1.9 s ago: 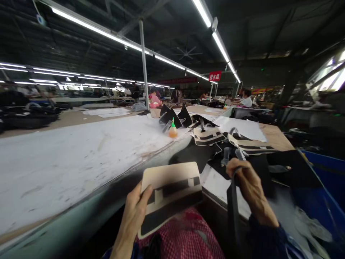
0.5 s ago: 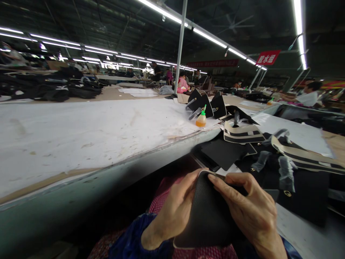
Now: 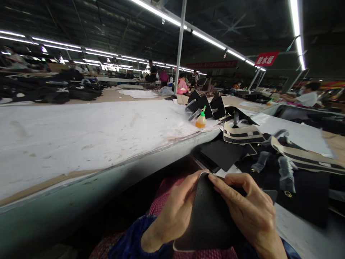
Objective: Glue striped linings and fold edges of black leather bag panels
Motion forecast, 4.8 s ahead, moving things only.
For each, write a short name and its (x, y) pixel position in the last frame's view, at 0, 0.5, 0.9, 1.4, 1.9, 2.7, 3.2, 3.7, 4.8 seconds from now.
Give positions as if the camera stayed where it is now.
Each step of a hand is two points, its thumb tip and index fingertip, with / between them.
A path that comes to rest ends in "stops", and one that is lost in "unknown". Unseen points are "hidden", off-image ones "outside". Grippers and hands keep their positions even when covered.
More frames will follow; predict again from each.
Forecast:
black bag panel with handle and striped beige back: hidden hidden (204, 173) (203, 177) (199, 178) (200, 183) (212, 185) (214, 190) (199, 180)
plain black leather sheet: (208, 217) (209, 218) (210, 218) (207, 221) (205, 220) (208, 219) (212, 213) (215, 217) (211, 211)
left hand: (202, 186)/(210, 171) (203, 187)/(209, 169) (202, 187)/(209, 168) (195, 187)/(210, 175) (192, 183)/(205, 176) (195, 183)/(205, 184) (194, 183)/(205, 184) (196, 194)/(209, 188) (193, 182)/(195, 179)
right hand: (223, 182)/(208, 177) (224, 182)/(209, 177) (226, 183)/(207, 177) (225, 190)/(207, 181) (217, 190)/(203, 180) (212, 193)/(208, 177) (229, 190)/(231, 184) (230, 189)/(229, 186) (216, 179)/(208, 181)

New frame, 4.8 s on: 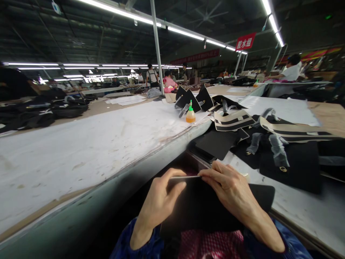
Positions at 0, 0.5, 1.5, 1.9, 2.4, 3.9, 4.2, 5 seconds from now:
black bag panel with handle and striped beige back: (189, 177) (213, 173) (226, 171) (259, 163) (252, 158) (262, 164) (267, 159) (215, 201)
plain black leather sheet: (204, 205) (202, 205) (215, 203) (235, 193) (235, 190) (256, 195) (256, 196) hidden
left hand: (182, 180)/(185, 176) (182, 183)/(185, 179) (192, 192)/(198, 184) (206, 181)/(207, 186) (216, 180)/(221, 172) (231, 178)/(242, 182) (247, 163)/(255, 173) (225, 160)/(231, 169)
right hand: (204, 172)/(199, 175) (208, 185)/(203, 178) (252, 173)/(256, 178) (268, 172)/(275, 171) (269, 163)/(273, 165) (286, 166)/(294, 180) (280, 169)/(290, 181) (229, 176)/(225, 181)

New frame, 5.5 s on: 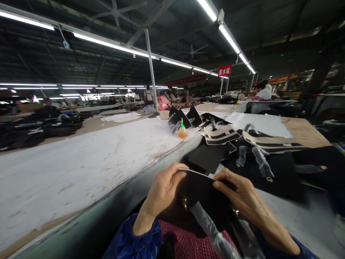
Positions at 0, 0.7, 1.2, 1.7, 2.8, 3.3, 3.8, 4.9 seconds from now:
black bag panel with handle and striped beige back: (201, 205) (199, 212) (272, 209) hidden hidden hidden hidden hidden
glue bottle with green cap: (182, 131) (182, 131) (182, 131) (182, 131) (139, 148) (125, 156) stops
black bag panel with handle and striped beige back: (180, 119) (180, 119) (180, 119) (180, 119) (180, 119) (180, 119) (164, 134) (166, 157)
left hand: (183, 171)/(188, 169) (169, 172)/(167, 172) (170, 164)/(171, 165) (156, 175)/(159, 179) unknown
right hand: (213, 180)/(216, 186) (213, 207)/(215, 200) (317, 206)/(315, 210) (269, 164)/(265, 164) (137, 152)/(141, 146) (179, 116)/(183, 112) (164, 143)/(161, 141) (216, 168)/(210, 163)

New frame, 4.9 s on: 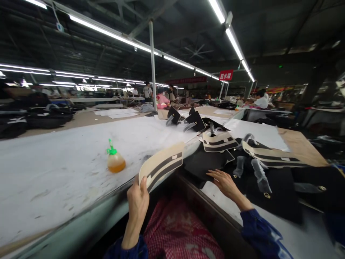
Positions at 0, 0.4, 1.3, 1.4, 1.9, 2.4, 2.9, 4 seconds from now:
black bag panel with handle and striped beige back: (162, 165) (157, 175) (189, 198) (183, 200) (179, 204) (176, 207) (178, 207) hidden
plain black leather sheet: (204, 164) (246, 178) outside outside outside outside outside outside
left hand: (145, 177)/(146, 176) (133, 187)/(137, 182) (171, 213)/(177, 202) (172, 218)/(179, 203) (174, 229)/(179, 201) (173, 232)/(179, 200) (173, 233)/(180, 202) (168, 225)/(178, 202)
right hand: (214, 179)/(207, 174) (264, 160)/(262, 154) (202, 232)/(195, 226) (194, 226)/(183, 223) (192, 221)/(176, 220) (193, 223)/(174, 222) (196, 221)/(178, 219) (189, 222)/(171, 219)

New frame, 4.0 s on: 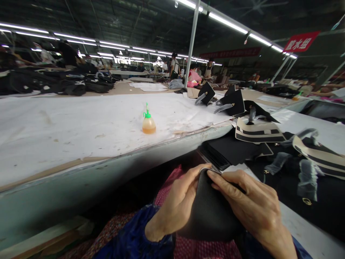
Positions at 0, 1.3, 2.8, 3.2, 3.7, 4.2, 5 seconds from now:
black bag panel with handle and striped beige back: hidden hidden (207, 182) (204, 182) (252, 160) (233, 169) (249, 168)
plain black leather sheet: (210, 211) (207, 220) (215, 213) (214, 206) (232, 191) (209, 201) (230, 208)
left hand: (201, 178)/(212, 164) (201, 179)/(208, 182) (187, 185)/(201, 178) (189, 187)/(204, 181) (193, 174)/(196, 173) (196, 185)/(195, 193) (204, 198)/(215, 186)
right hand: (220, 183)/(207, 172) (209, 185)/(193, 171) (232, 178)/(226, 170) (228, 174)/(218, 172) (209, 173)/(204, 173) (257, 183)/(258, 182) (268, 171)/(274, 179)

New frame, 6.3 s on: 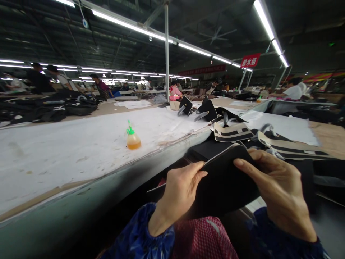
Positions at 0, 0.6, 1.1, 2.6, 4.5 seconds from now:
black bag panel with handle and striped beige back: (222, 152) (227, 159) (222, 164) (179, 194) hidden
plain black leather sheet: (218, 183) (225, 189) (222, 193) hidden hidden
left hand: (205, 172)/(207, 166) (201, 178)/(207, 181) (200, 180)/(209, 180) unknown
right hand: (231, 159)/(242, 163) (240, 162)/(248, 171) (235, 166)/(245, 175) (205, 173)/(208, 182) unknown

